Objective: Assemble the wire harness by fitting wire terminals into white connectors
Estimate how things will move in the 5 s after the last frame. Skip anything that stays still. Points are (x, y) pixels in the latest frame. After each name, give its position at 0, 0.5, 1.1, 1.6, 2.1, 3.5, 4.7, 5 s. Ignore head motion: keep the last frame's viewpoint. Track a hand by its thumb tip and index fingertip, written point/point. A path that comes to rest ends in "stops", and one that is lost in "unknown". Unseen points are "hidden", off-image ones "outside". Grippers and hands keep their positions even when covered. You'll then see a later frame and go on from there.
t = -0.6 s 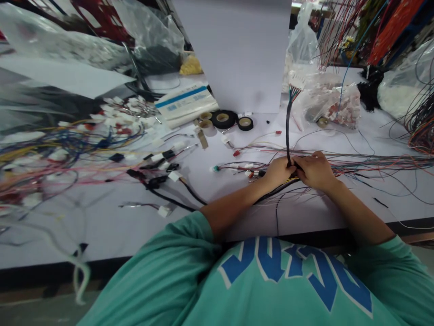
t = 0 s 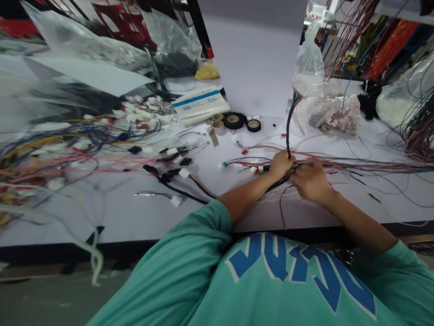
wire harness with white connectors: (292, 166) (293, 165) (288, 180) (283, 178) (294, 178) (294, 175) (293, 178) (295, 179)
left hand: (293, 158)/(296, 163) (297, 166)/(295, 167) (292, 220)/(284, 217) (246, 197)/(244, 197) (230, 156)/(230, 157) (227, 156)/(236, 162) (270, 177)/(279, 167) (260, 176)/(267, 176)
right hand: (295, 178)/(293, 182) (302, 130)/(300, 119) (291, 183)/(282, 173) (285, 183)/(280, 171) (302, 174)/(299, 171) (357, 141)/(350, 146) (327, 197)/(320, 198) (385, 193)/(381, 194)

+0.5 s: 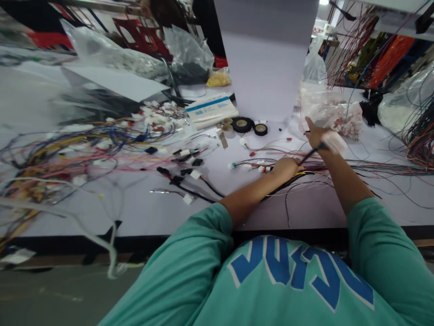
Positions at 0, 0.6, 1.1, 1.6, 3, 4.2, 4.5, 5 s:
wire harness with white connectors: (297, 168) (293, 181) (288, 180) (299, 179) (299, 177) (299, 180) stops
left hand: (301, 168)/(299, 170) (298, 220)/(289, 218) (253, 197)/(250, 198) (238, 157)/(238, 159) (237, 157)/(244, 163) (276, 178)/(284, 169) (267, 177)/(272, 178) (263, 198)/(273, 203)
right hand: (306, 134)/(305, 124) (295, 185)/(287, 175) (290, 185)/(284, 173) (307, 175)/(304, 174) (359, 145)/(353, 150) (331, 199)/(325, 200) (387, 195)/(383, 196) (375, 243)/(366, 240)

